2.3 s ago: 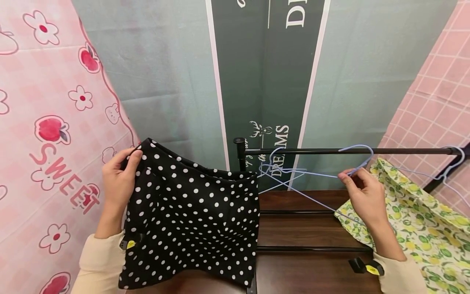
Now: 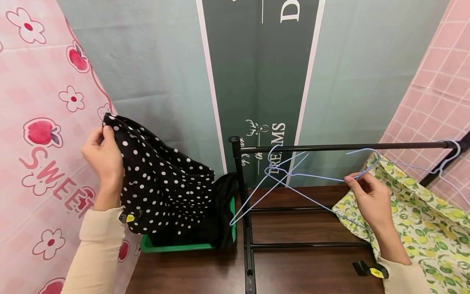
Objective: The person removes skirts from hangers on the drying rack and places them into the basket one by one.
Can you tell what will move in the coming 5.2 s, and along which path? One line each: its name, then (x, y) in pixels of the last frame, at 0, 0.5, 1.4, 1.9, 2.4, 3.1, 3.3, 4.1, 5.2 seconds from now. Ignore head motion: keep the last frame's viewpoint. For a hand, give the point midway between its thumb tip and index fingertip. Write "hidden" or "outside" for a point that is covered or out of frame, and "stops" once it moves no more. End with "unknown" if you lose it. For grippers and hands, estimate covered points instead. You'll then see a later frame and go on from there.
black polka-dot skirt: (162, 188) (179, 194) (189, 200) (199, 210) (200, 217) (203, 222) (204, 224) (199, 223) (191, 213)
blue wire hanger: (339, 185) (343, 186) (349, 188) (350, 188) (344, 187) (341, 185) (339, 183) (330, 179) (318, 181)
left hand: (112, 125) (150, 141) (183, 163) (203, 176) (212, 188) (218, 198) (219, 201) (219, 205) (216, 211)
right hand: (355, 182) (360, 181) (369, 183) (369, 184) (361, 183) (355, 183) (351, 180) (339, 169) (326, 172)

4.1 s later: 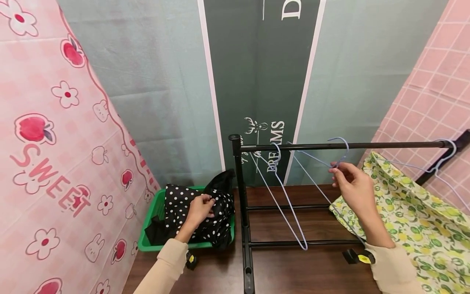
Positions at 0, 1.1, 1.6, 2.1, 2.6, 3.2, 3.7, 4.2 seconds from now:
black polka-dot skirt: (198, 222) (191, 212) (189, 210) stops
blue wire hanger: (330, 178) (319, 180) stops
left hand: (218, 203) (215, 210) (218, 203) (222, 195) (230, 183) (244, 178) (249, 180) (249, 180)
right hand: (340, 168) (326, 170) (327, 173) (336, 173) (346, 173) (357, 172) (375, 172) (397, 175)

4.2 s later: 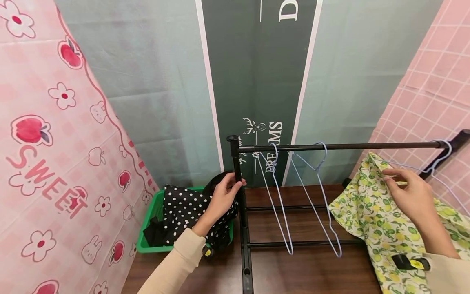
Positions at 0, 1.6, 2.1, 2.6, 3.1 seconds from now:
lemon-print skirt: (397, 227) (397, 227) (397, 227) (373, 211) (364, 208)
right hand: (394, 175) (452, 175) (443, 177) (440, 175) (439, 173)

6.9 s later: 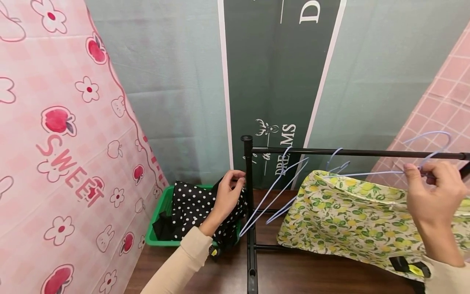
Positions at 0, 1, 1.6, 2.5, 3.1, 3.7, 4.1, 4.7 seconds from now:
lemon-print skirt: (360, 220) (377, 223) (358, 218) (335, 213) (322, 209) (309, 205) (294, 203) (287, 201)
blue wire hanger: (408, 172) (415, 172) (392, 166) (362, 160) (351, 156) (335, 152) (319, 150) (308, 144)
left hand: (251, 177) (290, 182) (296, 179) (281, 171) (269, 161) (254, 154) (242, 150) (232, 148)
right hand: (427, 168) (424, 166) (401, 164) (373, 160) (359, 157) (344, 153) (327, 152) (315, 146)

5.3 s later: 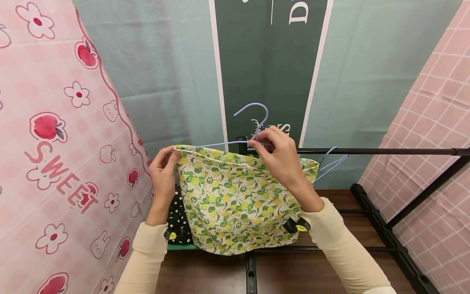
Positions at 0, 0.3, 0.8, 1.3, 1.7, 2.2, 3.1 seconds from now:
lemon-print skirt: (241, 200) (235, 200) (232, 201) (233, 200) (234, 200) (234, 201) (222, 202)
blue wire hanger: (251, 142) (245, 143) (241, 144) (244, 143) (245, 146) (249, 146) (254, 145)
left hand: (181, 150) (174, 148) (168, 146) (167, 146) (165, 145) (164, 145) (163, 135)
right hand: (257, 143) (251, 144) (245, 145) (248, 145) (250, 147) (254, 147) (259, 146)

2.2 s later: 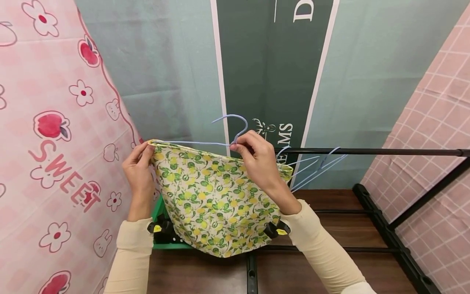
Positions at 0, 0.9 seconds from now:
left hand: (151, 142) (152, 131)

